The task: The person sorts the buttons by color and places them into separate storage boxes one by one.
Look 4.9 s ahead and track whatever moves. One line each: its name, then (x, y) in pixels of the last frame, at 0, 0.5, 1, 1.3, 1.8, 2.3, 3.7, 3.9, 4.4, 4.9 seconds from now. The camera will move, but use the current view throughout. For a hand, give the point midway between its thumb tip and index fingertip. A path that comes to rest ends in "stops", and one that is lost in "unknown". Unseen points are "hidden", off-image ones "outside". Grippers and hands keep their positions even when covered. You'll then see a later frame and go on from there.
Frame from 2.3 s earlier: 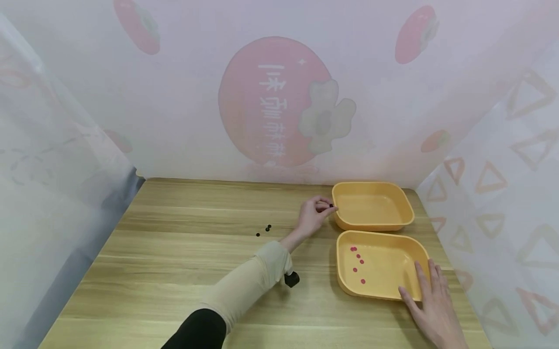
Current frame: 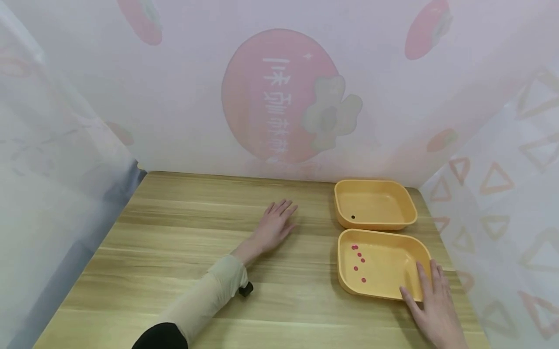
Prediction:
small black button: (259, 230) (259, 230) (259, 230) (259, 230) (258, 227) (256, 223) (258, 215) (260, 214) (263, 211) (270, 211)
left hand: (286, 215) (264, 220) (252, 228) (251, 230) (249, 230) (248, 223) (251, 215) (253, 214) (257, 212) (265, 211)

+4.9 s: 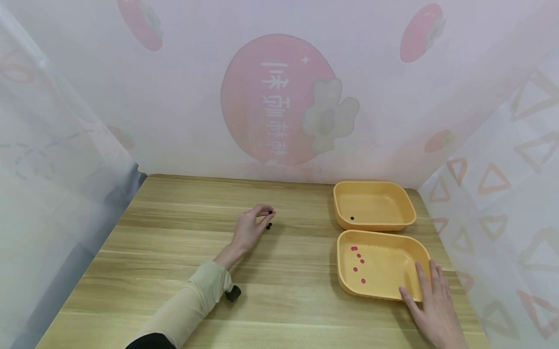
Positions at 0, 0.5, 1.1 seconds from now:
small black button: (270, 212) (280, 212) (295, 209)
left hand: (264, 212) (274, 212) (290, 210)

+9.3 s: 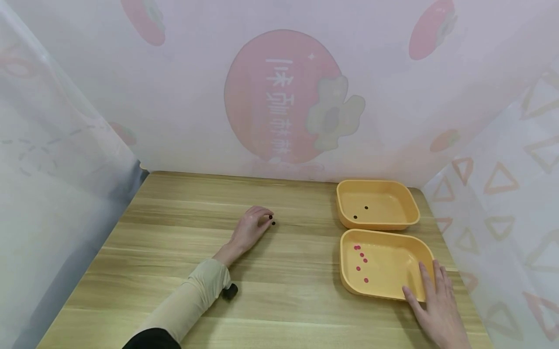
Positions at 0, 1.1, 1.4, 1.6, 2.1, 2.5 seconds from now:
small black button: (271, 216) (285, 212) (291, 211) (297, 211) (314, 210) (326, 210)
left hand: (263, 217) (278, 212) (285, 212) (290, 211) (308, 211) (318, 211)

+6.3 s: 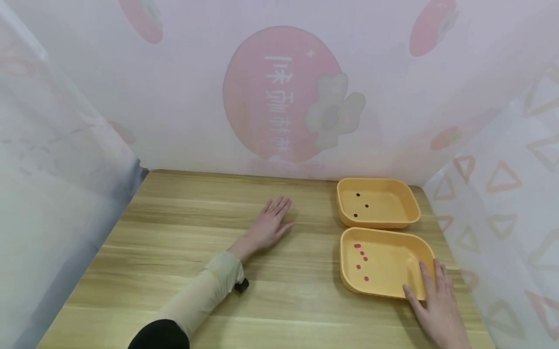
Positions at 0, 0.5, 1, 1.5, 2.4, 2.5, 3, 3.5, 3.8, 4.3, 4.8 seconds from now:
small black button: hidden (273, 222) (273, 222) (273, 222) (268, 216) (268, 215) (268, 212) (269, 206) (272, 205) (279, 204) (289, 202)
left hand: (282, 211) (269, 215) (266, 220) (265, 222) (261, 219) (261, 217) (262, 213) (263, 206) (266, 205) (272, 204) (283, 203)

